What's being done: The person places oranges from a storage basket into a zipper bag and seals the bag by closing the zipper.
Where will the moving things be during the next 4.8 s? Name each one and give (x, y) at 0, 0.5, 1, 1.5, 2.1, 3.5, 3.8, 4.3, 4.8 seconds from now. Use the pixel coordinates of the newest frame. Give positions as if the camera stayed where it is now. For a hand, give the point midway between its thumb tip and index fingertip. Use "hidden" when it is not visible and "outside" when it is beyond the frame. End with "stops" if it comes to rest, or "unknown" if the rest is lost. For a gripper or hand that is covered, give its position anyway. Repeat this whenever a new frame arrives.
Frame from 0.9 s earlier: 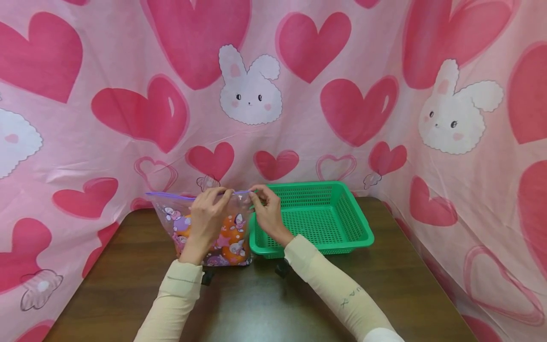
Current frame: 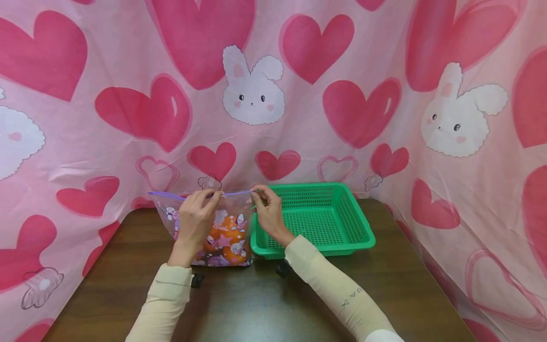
clear cartoon-print zipper bag of oranges: (209, 228) (209, 228) (209, 229) (209, 229) (209, 230) (207, 231) (208, 230) (208, 231) (203, 238)
left hand: (216, 195) (208, 196) (204, 198) (193, 200) (181, 202) (141, 206) (142, 205) (149, 202) (143, 207)
right hand: (249, 193) (250, 193) (250, 194) (250, 194) (250, 195) (251, 196) (252, 195) (252, 197) (247, 208)

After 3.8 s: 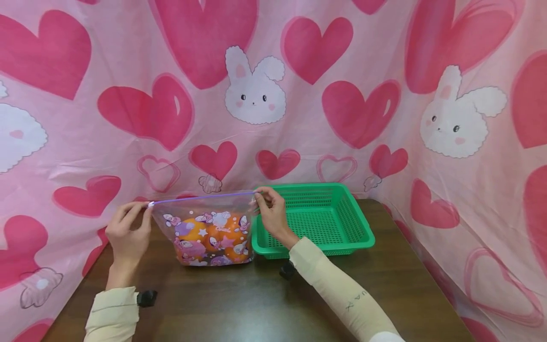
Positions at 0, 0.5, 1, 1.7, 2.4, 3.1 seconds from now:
clear cartoon-print zipper bag of oranges: (209, 229) (210, 230) (205, 237) (199, 249) (202, 244) (205, 242)
left hand: (144, 204) (151, 201) (144, 206) (145, 209) (156, 202) (164, 200)
right hand: (253, 194) (253, 196) (248, 207) (243, 209) (244, 201) (245, 200)

